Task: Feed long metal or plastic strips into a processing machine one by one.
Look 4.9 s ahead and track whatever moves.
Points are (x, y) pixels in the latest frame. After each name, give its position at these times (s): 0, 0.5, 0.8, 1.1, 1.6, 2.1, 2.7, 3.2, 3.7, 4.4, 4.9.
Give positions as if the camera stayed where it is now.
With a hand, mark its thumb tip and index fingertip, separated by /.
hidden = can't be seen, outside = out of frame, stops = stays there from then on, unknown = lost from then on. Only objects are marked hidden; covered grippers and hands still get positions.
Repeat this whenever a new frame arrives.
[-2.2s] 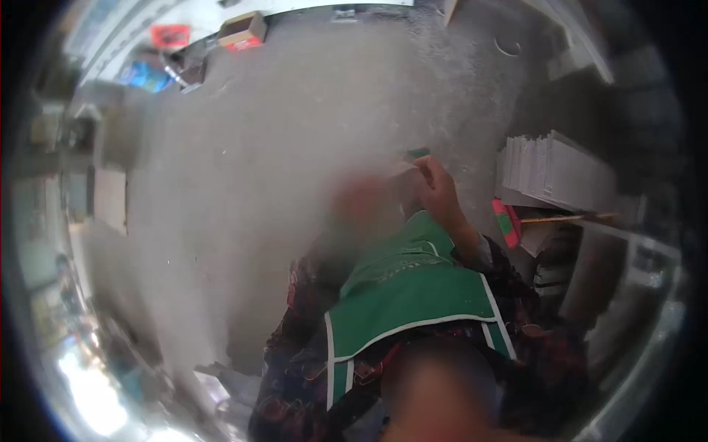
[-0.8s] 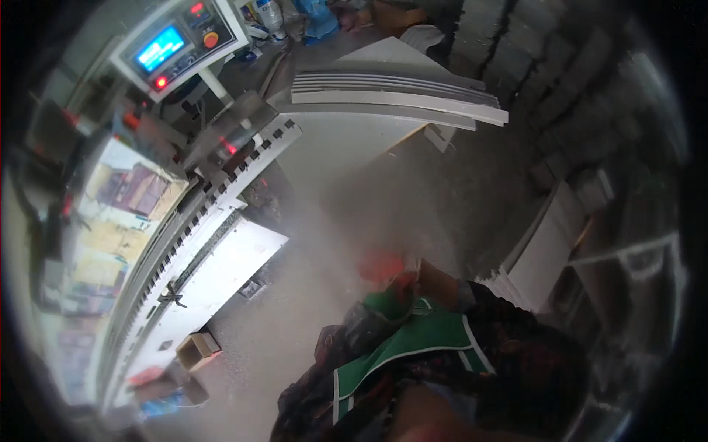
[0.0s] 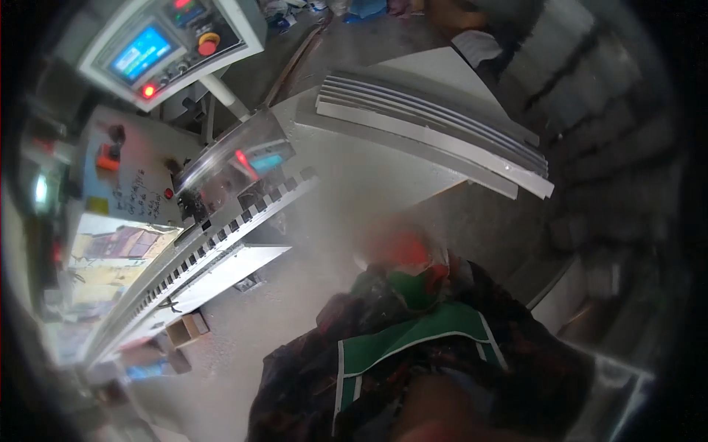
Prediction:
long grey strip: (415, 149) (415, 149) (415, 149) (403, 153) (393, 138) (350, 143) (325, 158) (317, 154) (301, 159) (312, 166) (310, 167)
left hand: (440, 282)/(442, 268) (398, 245)/(399, 234) (366, 242)/(368, 239) (374, 233)/(373, 224) (276, 163)/(276, 154) (232, 171)/(240, 150) (221, 213)/(224, 185) (267, 170)/(270, 158) (266, 167)/(276, 158) (289, 165)/(293, 165) (296, 174)/(295, 169)
right hand: (394, 230)/(382, 223) (390, 161)/(394, 144) (403, 160)/(404, 138) (409, 169)/(407, 148) (438, 162)/(433, 139) (433, 163)/(427, 132) (428, 145)/(414, 120) (405, 147)/(385, 122) (396, 157)/(372, 131) (402, 157)/(391, 169) (403, 145)/(396, 171)

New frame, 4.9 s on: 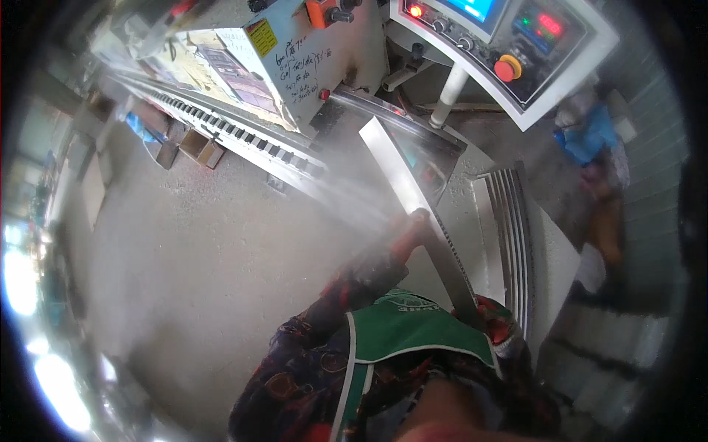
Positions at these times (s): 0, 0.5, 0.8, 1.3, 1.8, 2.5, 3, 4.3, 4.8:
long grey strip: (435, 238) (429, 232) (421, 224) (436, 239) (582, 278) (548, 195) stops
long grey strip: (530, 241) (530, 241) (530, 241) (530, 241) (532, 254) (533, 264) (537, 255) (465, 176) (463, 173)
left hand: (419, 220)/(422, 211) (404, 203)/(427, 198) (398, 199)/(420, 198) (389, 201)/(419, 198) (422, 262)/(442, 273) (425, 281)/(428, 283) (421, 278)/(426, 279) (417, 153)/(402, 140) (410, 145)/(394, 134)
right hand: (487, 307)/(461, 303) (463, 309)/(474, 274) (464, 297)/(479, 266) (470, 297)/(486, 269) (535, 322)/(551, 310) (531, 287)/(541, 277) (531, 299)/(546, 285) (496, 212)/(492, 191) (483, 203)/(479, 184)

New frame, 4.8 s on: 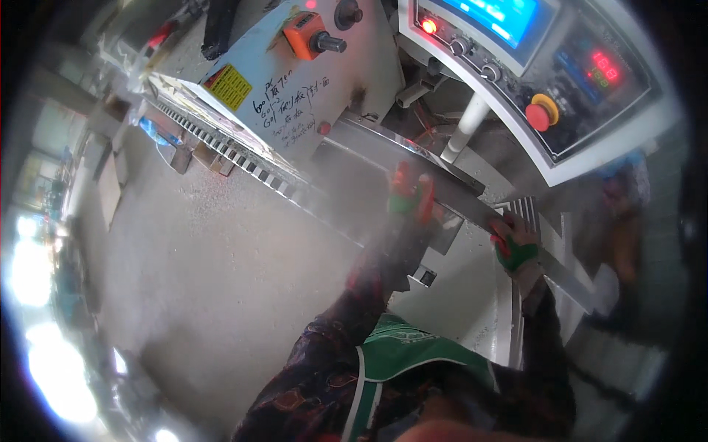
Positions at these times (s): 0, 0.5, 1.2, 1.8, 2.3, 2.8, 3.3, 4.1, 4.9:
long grey strip: (470, 207) (431, 184) (414, 180) (404, 170) (387, 169) (337, 152) (349, 140) (354, 146) hidden
long grey strip: (503, 294) (503, 294) (503, 294) (503, 294) (503, 294) (503, 294) (503, 294) (511, 325) (477, 308)
left hand: (411, 176)/(394, 163) (344, 145)/(335, 141) (384, 152)/(374, 149) (400, 174)/(394, 167) (349, 154)/(365, 152) (370, 139)/(380, 133) (315, 258)/(314, 239) (351, 309)/(350, 295) (403, 321)/(402, 306)
right hand: (491, 239)/(487, 219) (440, 211)/(438, 196) (446, 218)/(447, 204) (421, 193)/(415, 179) (462, 222)/(462, 208) (439, 219)/(436, 198) (417, 195)/(416, 187) (504, 297)/(517, 286) (467, 330)/(475, 319)

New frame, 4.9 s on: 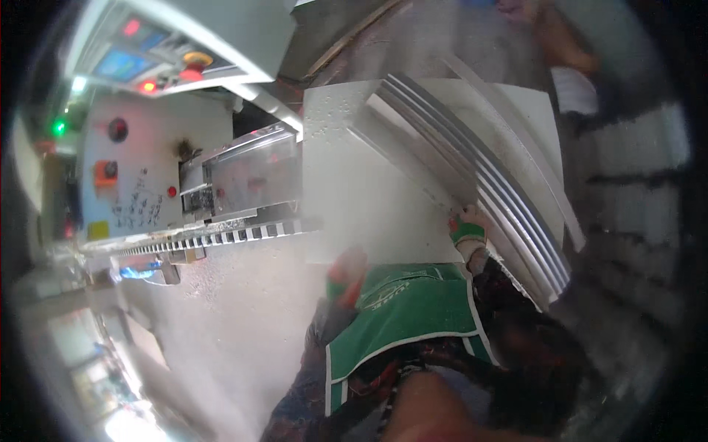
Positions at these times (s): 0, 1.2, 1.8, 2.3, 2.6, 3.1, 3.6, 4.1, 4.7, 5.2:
long grey strip: (456, 204) (299, 201) (264, 237) (357, 180) (329, 168) (280, 190) (330, 155) (305, 184) (323, 129) (284, 178)
left hand: (357, 260)/(355, 248) (294, 174)/(296, 155) (218, 227)/(217, 216) (287, 323)/(271, 318) (294, 268)/(286, 257) (265, 202)/(251, 196) (319, 276)/(321, 272) (307, 208)/(304, 195) (318, 353)/(314, 346) (284, 229)/(274, 212)
right hand: (459, 231)/(461, 216) (443, 208)/(443, 159) (458, 215)/(450, 184) (469, 210)/(465, 173) (426, 178)/(420, 141) (443, 200)/(431, 155) (443, 209)/(437, 169) (434, 233)/(422, 194) (441, 202)/(442, 158) (421, 170)/(405, 130)

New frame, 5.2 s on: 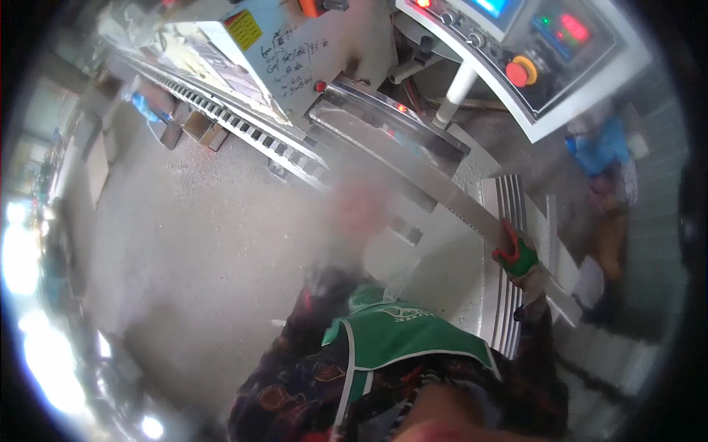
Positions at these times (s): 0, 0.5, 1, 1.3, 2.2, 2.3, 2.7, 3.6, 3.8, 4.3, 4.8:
long grey strip: (454, 199) (456, 183) (448, 170) (436, 162) (419, 156) (428, 159) (431, 155) (430, 156) (422, 147) (385, 134) (353, 118)
long grey strip: (523, 238) (523, 238) (523, 238) (523, 238) (523, 238) (523, 238) (523, 238) (523, 238) (523, 238) (526, 289) (515, 285)
left hand: (362, 218)/(359, 194) (401, 156)/(398, 142) (406, 146)/(395, 136) (371, 134)/(369, 127) (374, 128)/(385, 129) (375, 128)/(384, 130) (377, 133)/(369, 115) (370, 122)/(368, 124) (405, 162)/(408, 155) (396, 145)/(395, 135) (358, 114)/(361, 117)
right hand: (492, 256)/(503, 221) (490, 233)/(500, 199) (487, 215)/(489, 190) (470, 197)/(468, 181) (425, 169)/(424, 156) (443, 184)/(442, 170) (463, 193)/(465, 185) (479, 206)/(481, 200) (461, 191)/(463, 184) (506, 284)/(514, 279) (492, 295)/(500, 295)

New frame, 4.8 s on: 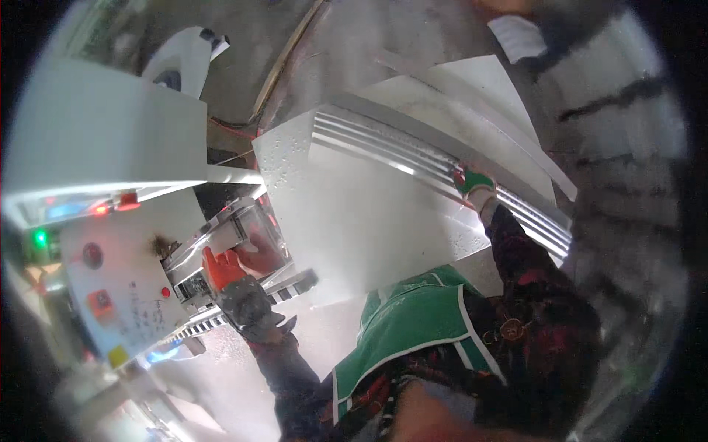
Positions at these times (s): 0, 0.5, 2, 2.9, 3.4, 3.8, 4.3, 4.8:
long grey strip: (205, 254) (185, 268) hidden hidden hidden hidden hidden hidden
long grey strip: (459, 149) (456, 151) (247, 262) (212, 259) (207, 255) (206, 253) (211, 253) (231, 237)
left hand: (203, 250)/(208, 245) (207, 273)/(206, 256) (246, 237)/(233, 239) (222, 257)/(214, 250) (214, 274)/(214, 252) (213, 278)/(213, 251) (226, 261)/(217, 250) (264, 257)/(248, 255)
right hand: (455, 179)/(462, 167) (465, 160)/(472, 145) (341, 192)/(314, 171) (309, 197)/(288, 181) (306, 201)/(283, 186) (350, 174)/(325, 157) (351, 172)/(327, 162) (361, 164)/(343, 152)

